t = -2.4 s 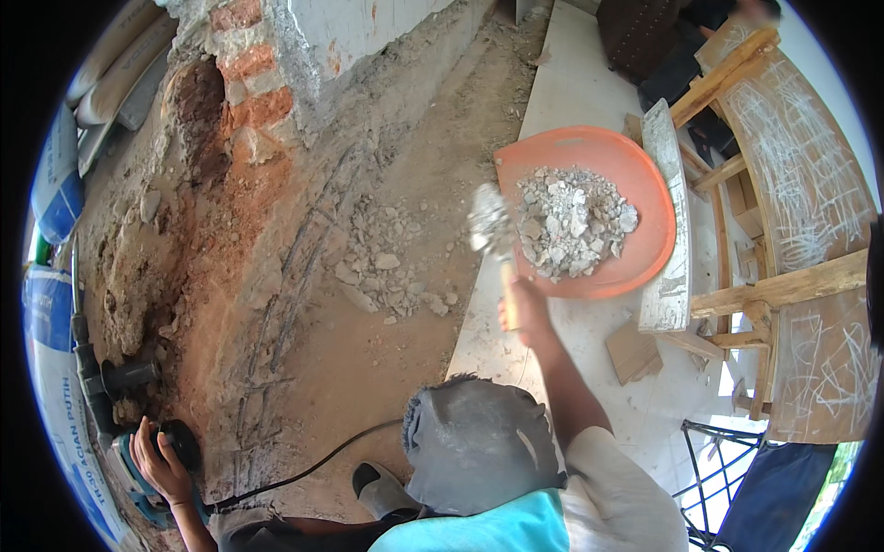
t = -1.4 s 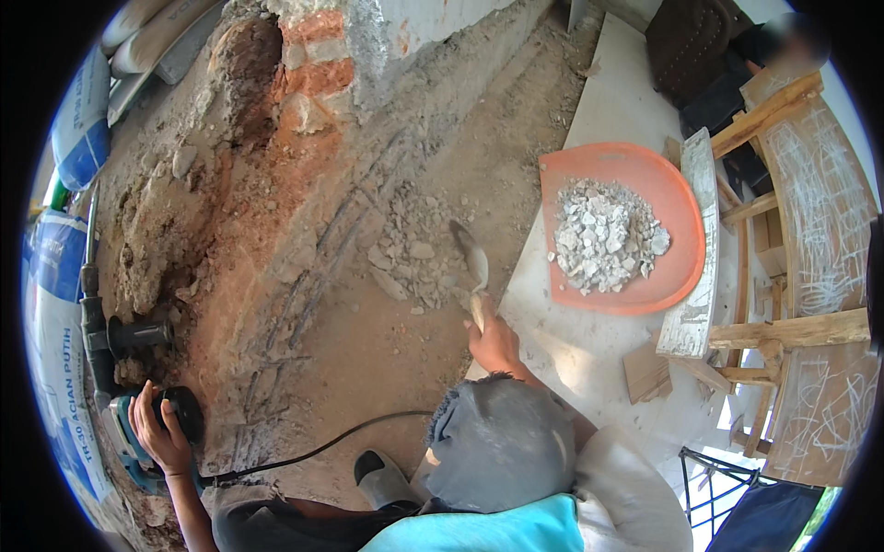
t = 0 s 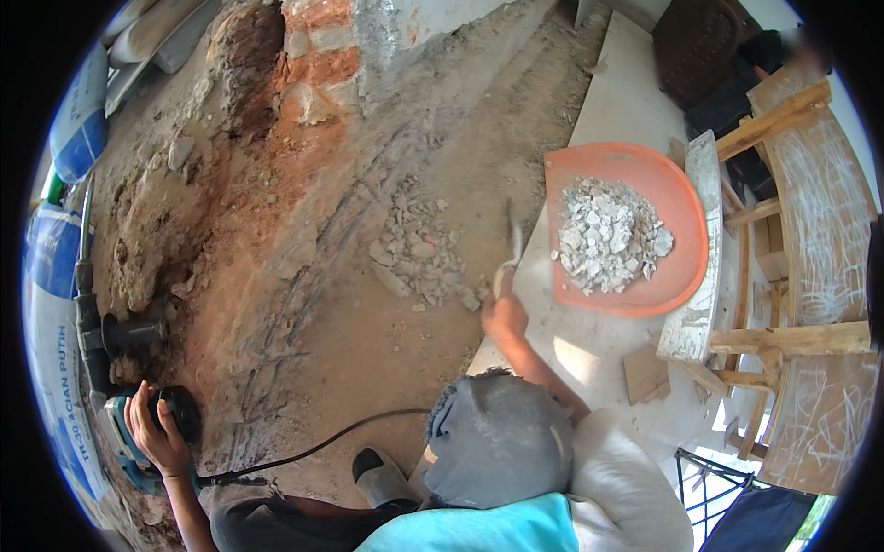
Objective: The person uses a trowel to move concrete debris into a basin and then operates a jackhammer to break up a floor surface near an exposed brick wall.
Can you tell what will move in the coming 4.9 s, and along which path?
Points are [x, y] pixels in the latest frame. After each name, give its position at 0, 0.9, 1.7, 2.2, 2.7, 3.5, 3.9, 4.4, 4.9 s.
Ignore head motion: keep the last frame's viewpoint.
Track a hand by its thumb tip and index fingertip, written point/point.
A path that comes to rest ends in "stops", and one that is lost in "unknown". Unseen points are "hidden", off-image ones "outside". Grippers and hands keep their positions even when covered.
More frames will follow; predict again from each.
trowel with wooden handle: [512, 251] [486, 266] [442, 279] [456, 272] [604, 234] [468, 246] [450, 223] [454, 211] [481, 269]
right hand: [487, 294]/[510, 269] [478, 320]/[496, 296] [450, 298]/[446, 294] [469, 299]/[462, 295] [616, 257]/[598, 260] [488, 282]/[497, 260] [463, 268]/[472, 246] [462, 255]/[471, 235] [484, 301]/[488, 293]

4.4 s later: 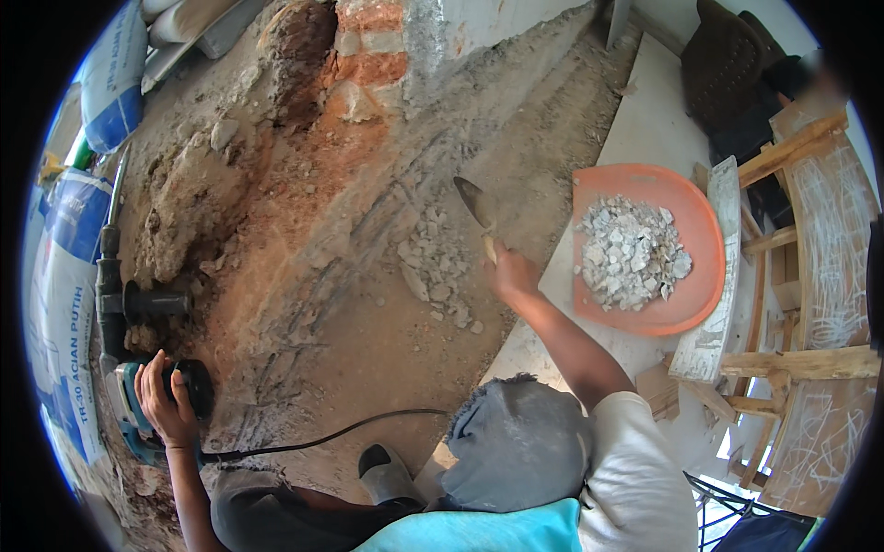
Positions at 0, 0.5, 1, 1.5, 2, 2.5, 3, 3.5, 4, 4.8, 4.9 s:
trowel with wooden handle: [482, 221] [505, 279] [454, 285] [509, 279] [595, 265] [473, 316] [482, 241] [474, 236] [503, 310] [472, 296] [478, 295]
right hand: [487, 264]/[497, 246] [505, 310]/[509, 303] [460, 306]/[459, 296] [520, 308]/[514, 303] [605, 290]/[595, 292] [482, 352]/[494, 336] [489, 287]/[500, 268] [485, 282]/[494, 257] [503, 345]/[509, 334] [484, 325]/[478, 319] [491, 326]/[484, 320]

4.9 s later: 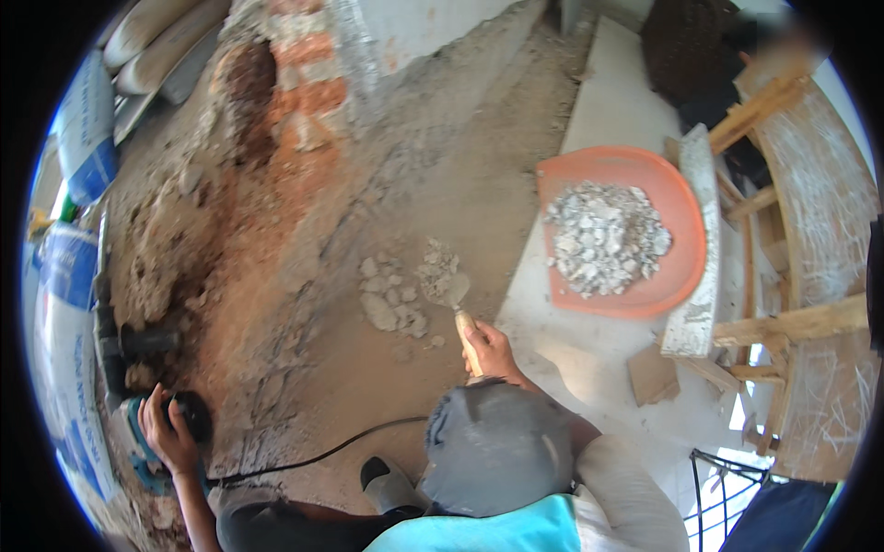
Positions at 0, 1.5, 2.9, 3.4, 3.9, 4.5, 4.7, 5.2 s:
trowel with wooden handle: [453, 299] [401, 344] [424, 319] [492, 297] [451, 284] [454, 284] [501, 274] [520, 262]
right hand: [468, 328]/[463, 323] [436, 348]/[433, 359] [459, 316]/[455, 333] [507, 335]/[505, 323] [454, 316]/[459, 308] [465, 308]/[459, 304] [514, 301]/[506, 302] [518, 293]/[526, 287]

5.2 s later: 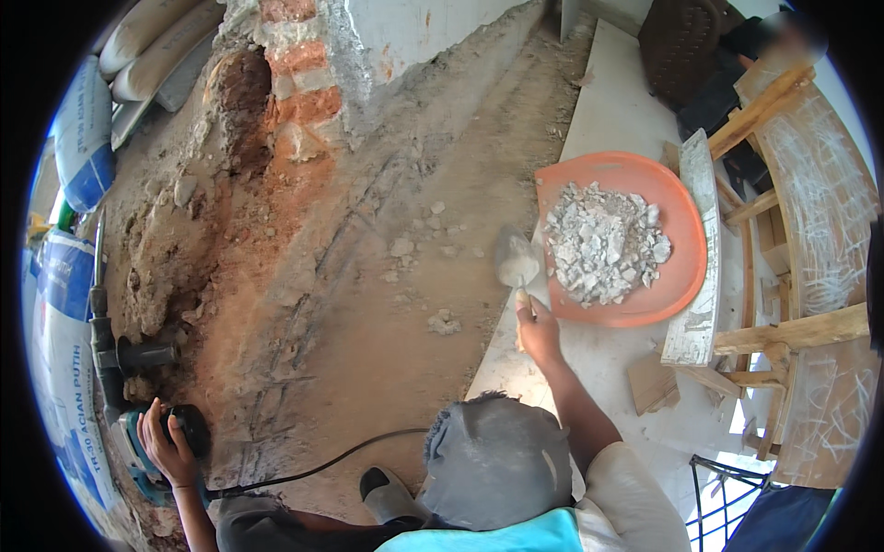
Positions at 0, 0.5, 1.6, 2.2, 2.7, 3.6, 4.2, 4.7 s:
trowel with wooden handle: [519, 273] [483, 223] [422, 297] [458, 297] [531, 286] [434, 321] [510, 269] [503, 277]
right hand: [517, 304]/[525, 298] [478, 269]/[492, 257] [425, 320]/[428, 313] [475, 325]/[467, 324] [558, 311]/[543, 323] [465, 323]/[460, 343] [515, 297]/[521, 292] [506, 309]/[513, 300]

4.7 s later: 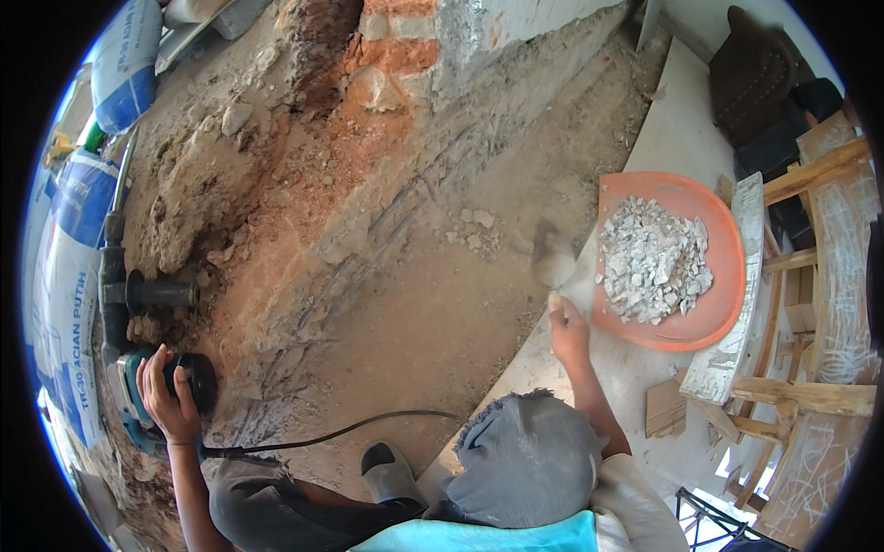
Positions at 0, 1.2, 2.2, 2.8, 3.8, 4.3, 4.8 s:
trowel with wooden handle: [554, 273] [542, 274] [491, 265] [441, 292] [464, 321] [502, 296] [493, 265]
right hand: [551, 306]/[557, 299] [552, 304]/[541, 299] [503, 308]/[515, 285] [438, 322]/[443, 308] [498, 335]/[484, 340] [529, 314]/[516, 317] [492, 291]/[497, 282]

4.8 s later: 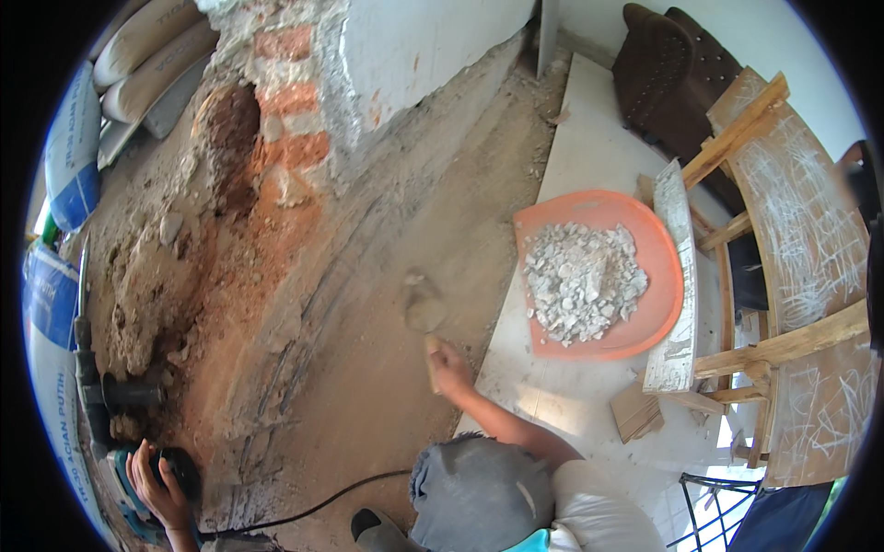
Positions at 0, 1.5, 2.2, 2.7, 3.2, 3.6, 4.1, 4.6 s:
trowel with wooden handle: [428, 324] [622, 307] hidden hidden [613, 314] stops
teal electric jackhammer: [120, 442] [119, 434] [122, 472] [137, 447] [131, 448] [112, 450] [116, 428] [132, 400]
left hand: [157, 463]/[140, 442] [152, 456]/[134, 445] [144, 517]/[131, 523] [144, 497]/[150, 496] [127, 504]/[126, 500] [115, 509]/[119, 507] [118, 500]/[128, 496] [122, 403]/[143, 385]
right hand: [433, 348]/[438, 339] [584, 307]/[606, 294] [336, 376]/[314, 317] [255, 439]/[232, 398] [202, 503]/[189, 459] outside/[143, 502] [170, 540]/[144, 465] [161, 522]/[156, 444]

